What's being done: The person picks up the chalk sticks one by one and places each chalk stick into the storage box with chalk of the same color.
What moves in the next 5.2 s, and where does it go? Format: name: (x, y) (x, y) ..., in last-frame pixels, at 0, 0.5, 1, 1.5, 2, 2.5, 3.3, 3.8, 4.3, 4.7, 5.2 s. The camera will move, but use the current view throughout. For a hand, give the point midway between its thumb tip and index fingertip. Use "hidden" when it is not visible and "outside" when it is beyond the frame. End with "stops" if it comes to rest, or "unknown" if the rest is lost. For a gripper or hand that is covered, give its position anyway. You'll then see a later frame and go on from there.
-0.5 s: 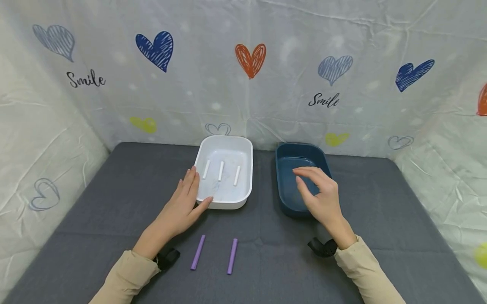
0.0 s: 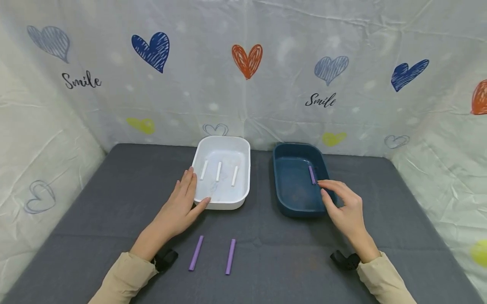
purple chalk stick: (231, 257) (231, 257) (231, 257) (231, 257) (231, 257) (231, 257) (231, 257) (231, 257) (231, 256) (231, 250) (239, 238)
right hand: (304, 186) (304, 197) stops

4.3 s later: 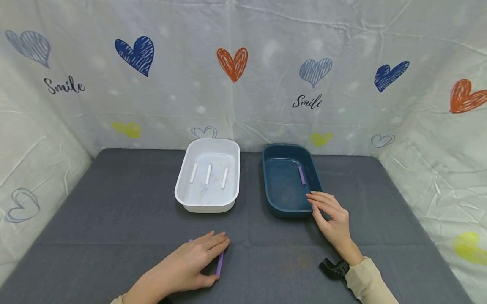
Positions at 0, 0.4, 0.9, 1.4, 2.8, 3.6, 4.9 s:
purple chalk stick: (221, 259) (221, 253) (229, 241) (236, 230) (249, 202) (264, 184) (280, 170)
left hand: (211, 253) (212, 245) (218, 234) (224, 225) (236, 199) (252, 182) (270, 169)

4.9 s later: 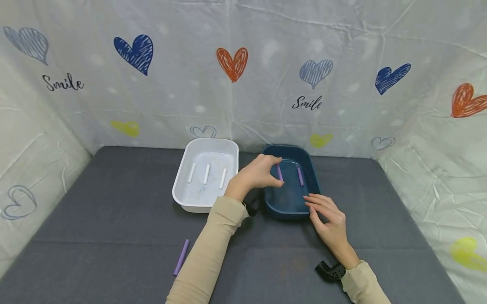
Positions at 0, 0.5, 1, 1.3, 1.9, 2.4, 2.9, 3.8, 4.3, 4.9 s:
purple chalk stick: (279, 171) (287, 167) (288, 168) (288, 172) (286, 178) (285, 180) hidden hidden (284, 180) (284, 180)

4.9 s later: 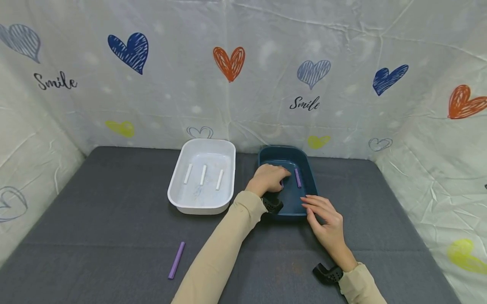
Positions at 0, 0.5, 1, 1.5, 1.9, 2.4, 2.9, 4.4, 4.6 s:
left hand: (272, 178) (272, 179) (270, 178) (271, 177) (273, 177) (273, 178) (274, 172) (226, 191) (217, 195)

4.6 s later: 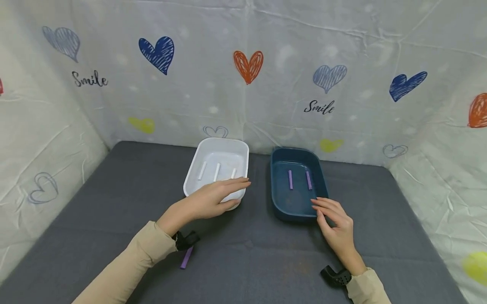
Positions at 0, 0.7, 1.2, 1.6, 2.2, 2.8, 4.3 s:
purple chalk stick: (188, 253) (188, 253) (188, 253) (188, 253) (189, 252) (191, 250) (222, 236)
left hand: (231, 191) (205, 214) (187, 241) (180, 248) (182, 247) (183, 245) (211, 231)

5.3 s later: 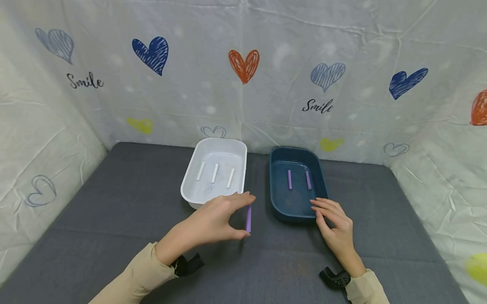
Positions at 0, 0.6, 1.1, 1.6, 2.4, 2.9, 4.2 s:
purple chalk stick: (249, 218) (265, 204) (278, 192) (285, 179) (280, 175) hidden hidden
left hand: (238, 214) (254, 201) (267, 190) (273, 179) (270, 175) (266, 177) (261, 181)

